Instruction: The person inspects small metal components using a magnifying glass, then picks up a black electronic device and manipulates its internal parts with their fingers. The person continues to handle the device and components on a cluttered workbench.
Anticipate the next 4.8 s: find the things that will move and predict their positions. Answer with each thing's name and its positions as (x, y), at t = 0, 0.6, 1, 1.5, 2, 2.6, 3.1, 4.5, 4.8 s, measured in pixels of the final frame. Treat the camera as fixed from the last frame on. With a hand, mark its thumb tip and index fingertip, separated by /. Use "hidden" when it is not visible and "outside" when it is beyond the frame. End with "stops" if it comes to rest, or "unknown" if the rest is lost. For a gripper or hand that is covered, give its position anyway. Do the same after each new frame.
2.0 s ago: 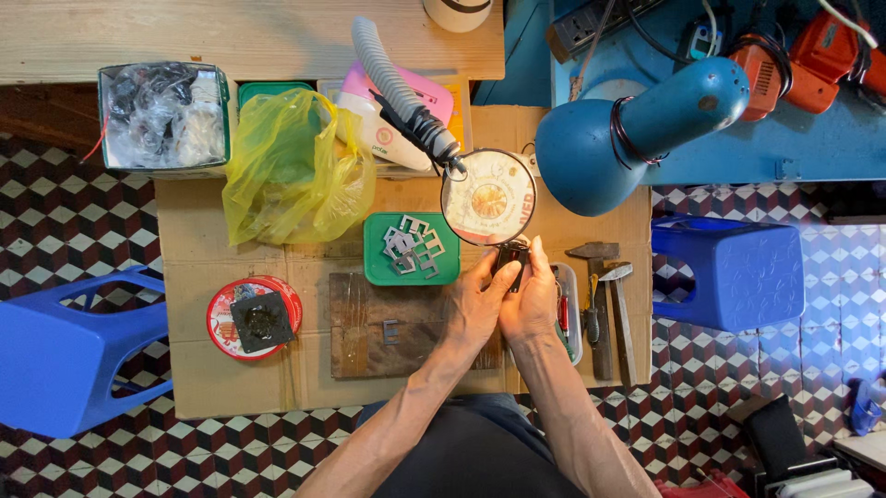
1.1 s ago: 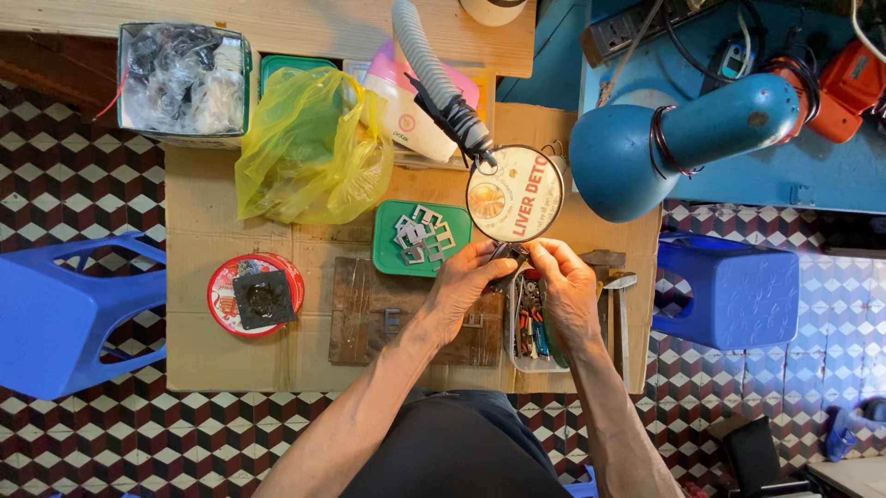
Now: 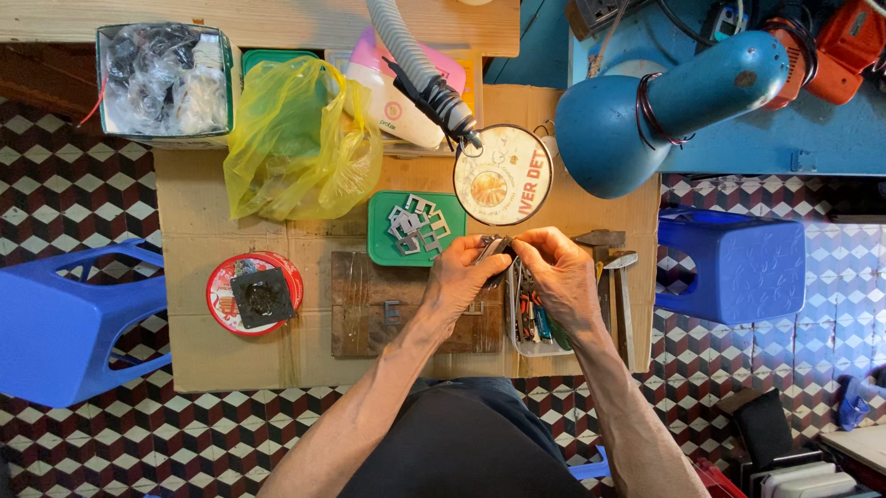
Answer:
left hand: (505, 259)/(487, 242) (509, 262)/(493, 247) (511, 261)/(509, 253) (512, 264)/(512, 253) (514, 265)/(512, 253) (513, 262)/(498, 244) (513, 264)/(487, 244) (519, 263)/(502, 236) (518, 261)/(499, 234)
right hand: (519, 245)/(517, 242) (524, 247)/(531, 240) (539, 242)/(527, 244) (535, 247)/(525, 243) (529, 243)/(518, 242) (526, 252)/(527, 241) (526, 251)/(527, 241) (540, 244)/(533, 232) (536, 243)/(530, 235)

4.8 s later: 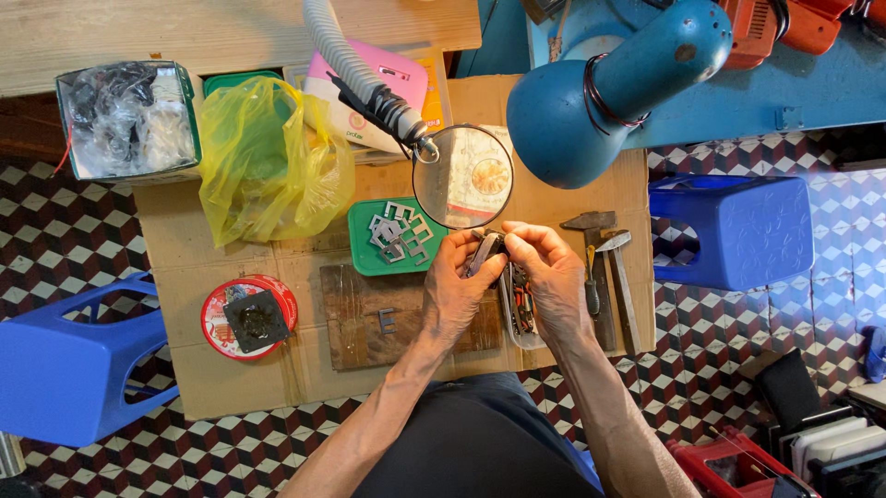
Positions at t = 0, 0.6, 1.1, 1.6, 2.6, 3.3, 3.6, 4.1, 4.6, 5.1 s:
small black transformer with metal core: (486, 253) (494, 251) (497, 252) (501, 258) (499, 257) (493, 250) (491, 250) (492, 248) (492, 248) (435, 281)
left hand: (501, 259)/(480, 233) (505, 255)/(491, 239) (506, 256)/(492, 242) (505, 255)/(501, 251) (504, 256)/(493, 249) (507, 257)/(481, 236) (506, 256)/(481, 237) (505, 257)/(479, 236) (504, 256)/(478, 235) (445, 276)/(433, 261)
right hand: (515, 239)/(510, 231) (519, 234)/(511, 226) (520, 233)/(511, 229) (517, 232)/(506, 234) (520, 232)/(506, 234) (521, 232)/(509, 228) (519, 230)/(505, 228) (521, 234)/(507, 231) (516, 235)/(504, 232) (493, 260)/(495, 240)

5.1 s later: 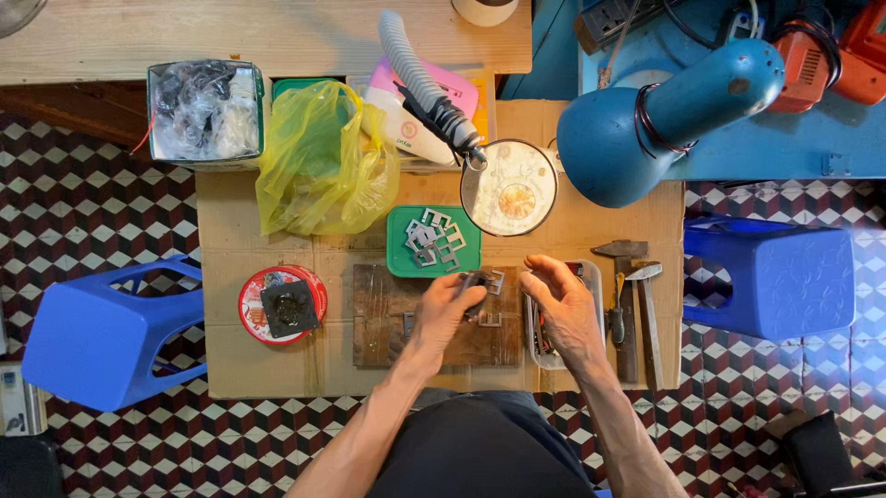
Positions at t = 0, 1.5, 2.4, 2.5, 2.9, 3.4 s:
small black transformer with metal core: (473, 290) (441, 304) (494, 313) stops
left hand: (480, 290)/(469, 276) (443, 308)/(436, 294) (527, 324)/(542, 322) (576, 339)/(598, 332) (620, 354)/(610, 361) (703, 271)/(697, 274)
right hand: (528, 278)/(530, 260) (506, 375)/(501, 370) (575, 382)/(578, 361) (590, 395)/(599, 355) (651, 393)/(644, 373) (878, 352)/(842, 332)

